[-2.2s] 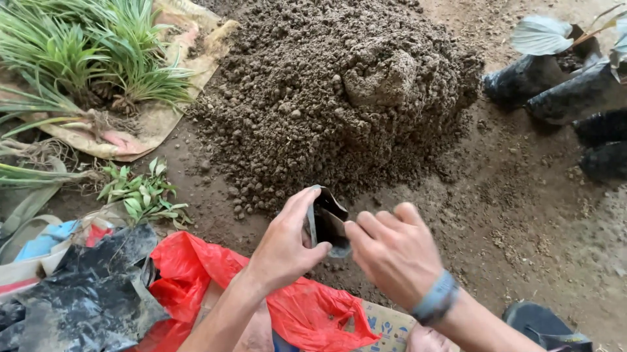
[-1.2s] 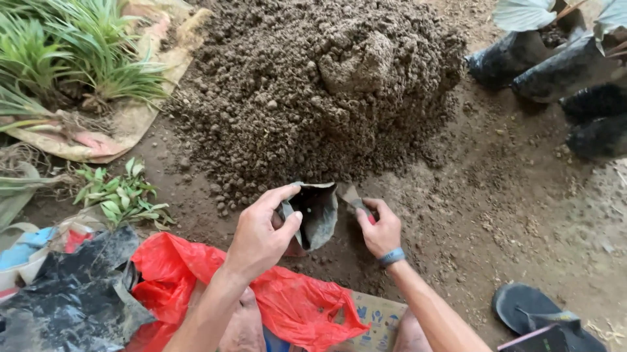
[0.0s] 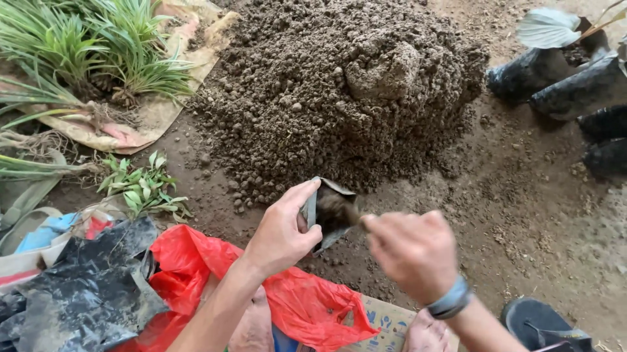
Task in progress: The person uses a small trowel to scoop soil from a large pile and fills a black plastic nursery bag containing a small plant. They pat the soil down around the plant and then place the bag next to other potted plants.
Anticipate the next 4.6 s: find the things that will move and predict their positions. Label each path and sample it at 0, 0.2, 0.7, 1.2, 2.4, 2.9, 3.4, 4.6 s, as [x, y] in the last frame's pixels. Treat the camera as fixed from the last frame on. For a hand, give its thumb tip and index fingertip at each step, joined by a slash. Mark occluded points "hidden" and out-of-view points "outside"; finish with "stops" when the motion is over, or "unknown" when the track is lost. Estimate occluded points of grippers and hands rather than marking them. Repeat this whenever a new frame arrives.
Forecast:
small metal trowel with red and black handle: [359, 219] [356, 218] [398, 214] [379, 204] [469, 211] [475, 219] [449, 175] [454, 206]
small black plastic nursery bag: [329, 214] [324, 215] [325, 215] [326, 217] [341, 217] [395, 209] [399, 199] [389, 199]
left hand: [314, 227]/[319, 180] [306, 226]/[311, 179] [309, 221]/[317, 184] [309, 226]/[322, 186] [327, 237]/[343, 197] [374, 226]/[389, 187] [376, 209]/[389, 199] [374, 221]/[390, 184]
right hand: [370, 230]/[366, 222] [376, 237]/[375, 228] [401, 224]/[407, 216] [384, 211]/[388, 202] [480, 234]/[482, 215] [478, 230]/[483, 224] [450, 181]/[452, 174] [462, 216]/[465, 207]

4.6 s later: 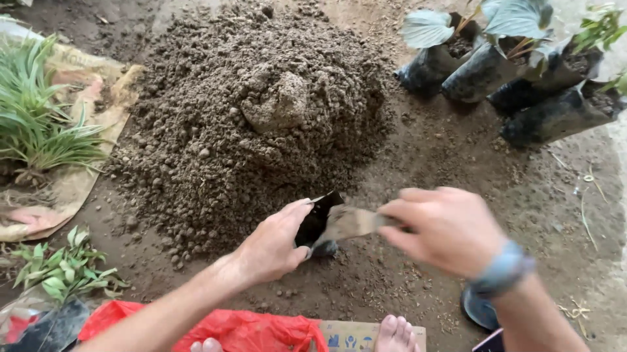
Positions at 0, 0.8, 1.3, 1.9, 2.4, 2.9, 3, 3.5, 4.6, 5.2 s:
small metal trowel with red and black handle: [372, 221] [373, 208] [361, 199] [380, 188] [338, 230] [407, 193] [400, 207] [382, 206] [378, 191] [368, 188]
small black plastic nursery bag: [316, 225] [313, 225] [324, 235] [314, 224] [316, 230] [311, 223] [310, 224] [313, 224] [315, 226] [320, 225]
left hand: [305, 251]/[315, 210] [292, 234]/[308, 211] [302, 232]/[315, 209] [296, 226]/[315, 202] [308, 240]/[322, 204] [287, 235]/[303, 204] [286, 235]/[301, 204] [290, 235]/[305, 209] [297, 238]/[311, 215] [314, 245]/[319, 220]
right hand: [380, 230]/[383, 219] [379, 215]/[382, 205] [365, 204]/[367, 196] [387, 197]/[385, 183] [354, 230]/[363, 228] [414, 208]/[417, 197] [405, 216]/[409, 206] [385, 213]/[388, 204] [379, 199]/[382, 190] [372, 195]/[373, 187]

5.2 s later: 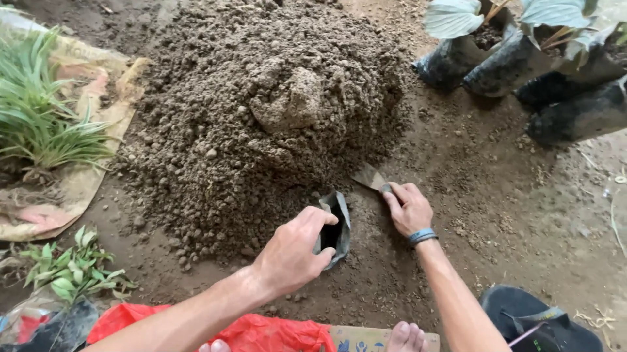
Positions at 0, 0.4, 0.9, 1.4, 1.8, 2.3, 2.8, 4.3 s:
small metal trowel with red and black handle: [382, 186] [362, 185] [385, 194] [352, 235] [420, 208] [379, 189] [374, 190] [398, 211]
small black plastic nursery bag: [334, 229] [338, 237] [330, 232] [336, 239] [330, 238] stops
left hand: [327, 250]/[333, 224] [320, 257]/[332, 234] [329, 261]/[326, 211] [343, 271]/[340, 223] [317, 246]/[321, 214] [305, 251]/[328, 229] [302, 250]/[326, 218] [301, 254]/[326, 220]
right hand: [387, 194]/[387, 186] [366, 192]/[366, 183] [392, 206]/[391, 191] [361, 245]/[369, 250] [429, 221]/[431, 207] [380, 198]/[385, 190] [374, 198]/[379, 191] [404, 215]/[405, 208]

